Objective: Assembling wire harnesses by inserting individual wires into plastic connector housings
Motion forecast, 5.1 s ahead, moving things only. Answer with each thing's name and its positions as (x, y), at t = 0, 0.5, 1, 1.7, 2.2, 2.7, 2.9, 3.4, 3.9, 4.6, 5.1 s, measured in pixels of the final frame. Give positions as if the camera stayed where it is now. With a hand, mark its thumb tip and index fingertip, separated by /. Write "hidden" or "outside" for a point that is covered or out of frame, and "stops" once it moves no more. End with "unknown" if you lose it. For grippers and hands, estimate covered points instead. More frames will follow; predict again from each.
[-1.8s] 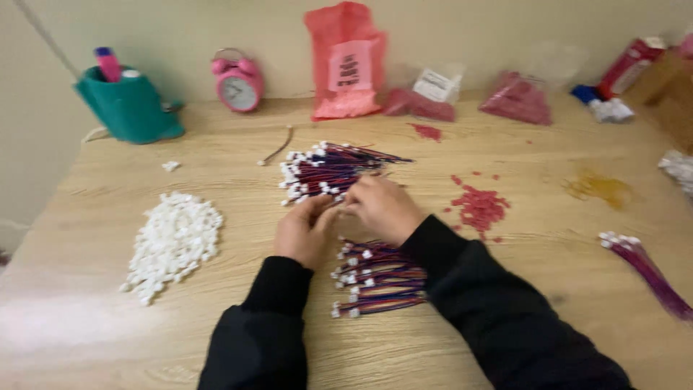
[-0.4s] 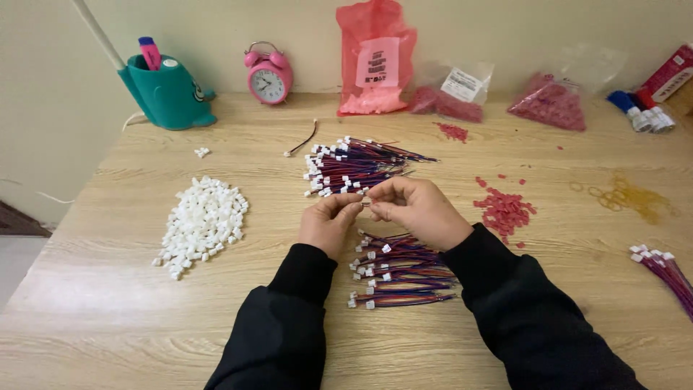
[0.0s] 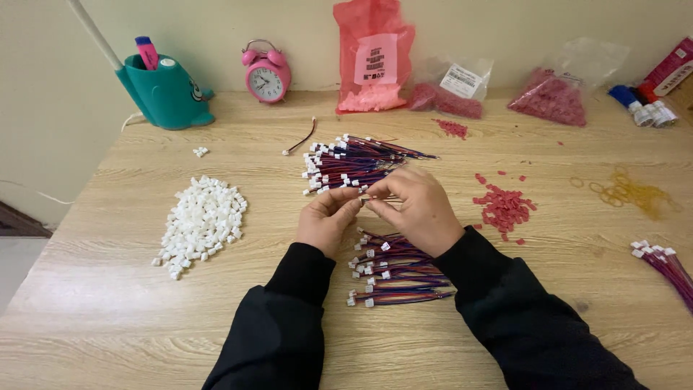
red and blue wire lead with white connector: (377, 199) (373, 203) (371, 208) (375, 209) (376, 216) (376, 217) (374, 215) (395, 231) (395, 231) hidden hidden
red and blue wire lead with white connector: hidden hidden hidden hidden hidden hidden hidden (367, 189) (368, 189) (399, 209) (388, 206)
left hand: (359, 200)/(355, 190) (361, 204)/(354, 190) (364, 208)/(356, 189) (372, 209)/(367, 185) (373, 213)/(364, 187) (371, 214)/(362, 185) (368, 213)/(359, 184) (357, 225)/(359, 199) (348, 207)/(343, 186) (374, 208)/(374, 200) (349, 197)/(353, 193)
right hand: (368, 202)/(367, 194) (365, 205)/(364, 198) (369, 208)/(364, 201) (370, 208)/(372, 202) (376, 213)/(371, 210) (374, 212)/(369, 211) (374, 210)/(366, 210) (379, 185)/(380, 180) (376, 175)/(378, 174) (403, 199)/(406, 198) (479, 227)/(479, 222)

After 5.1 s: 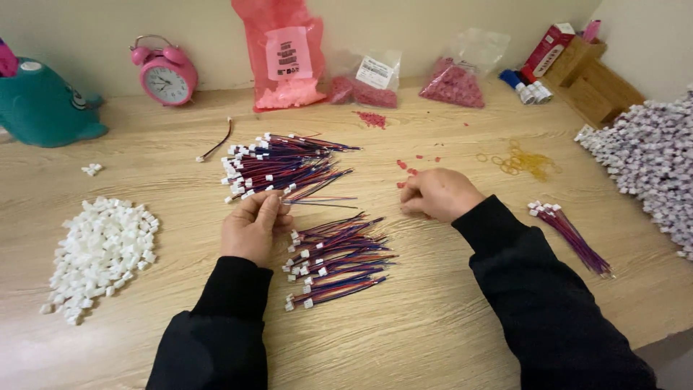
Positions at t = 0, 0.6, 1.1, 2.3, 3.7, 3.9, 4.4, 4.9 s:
red and blue wire lead with white connector: (316, 200) (310, 193) (314, 193) (301, 195) stops
left hand: (274, 197)/(278, 192) (279, 202)/(278, 196) (281, 203)/(279, 196) (285, 202)/(276, 187) (285, 203)/(273, 181) (284, 202)/(272, 180) (282, 201)/(269, 181) (279, 199)/(266, 178)
right hand: (404, 208)/(403, 204) (400, 198)/(403, 195) (400, 193)/(402, 190) (285, 201)/(283, 195) stops

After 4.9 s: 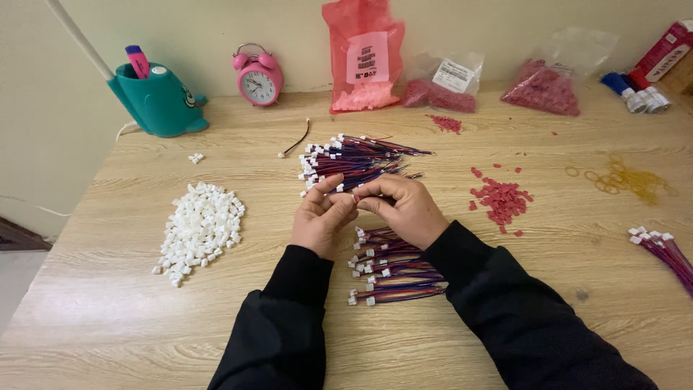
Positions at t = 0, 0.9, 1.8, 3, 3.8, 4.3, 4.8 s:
red and blue wire lead with white connector: (375, 198) (375, 198) (376, 199) (377, 204) (389, 218) stops
left hand: (352, 198)/(341, 177) (353, 199)/(342, 179) (352, 199)/(343, 178) (361, 209)/(353, 182) (331, 200)/(332, 189) (345, 202)/(340, 188) (353, 211)/(353, 201)
right hand: (358, 200)/(356, 193) (359, 196)/(356, 191) (360, 198)/(356, 193) (365, 210)/(363, 203) (383, 188)/(384, 182) (374, 189)/(381, 186) (389, 193)/(385, 190)

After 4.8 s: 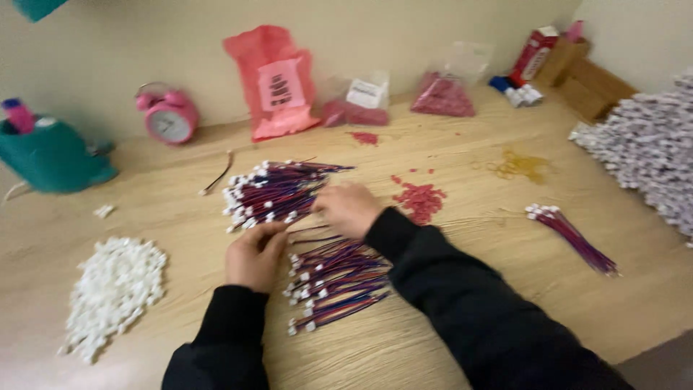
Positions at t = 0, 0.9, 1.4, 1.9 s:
right hand: (318, 211)/(314, 209) (390, 196)/(396, 195) (390, 210)/(397, 207) (388, 191)/(392, 190)

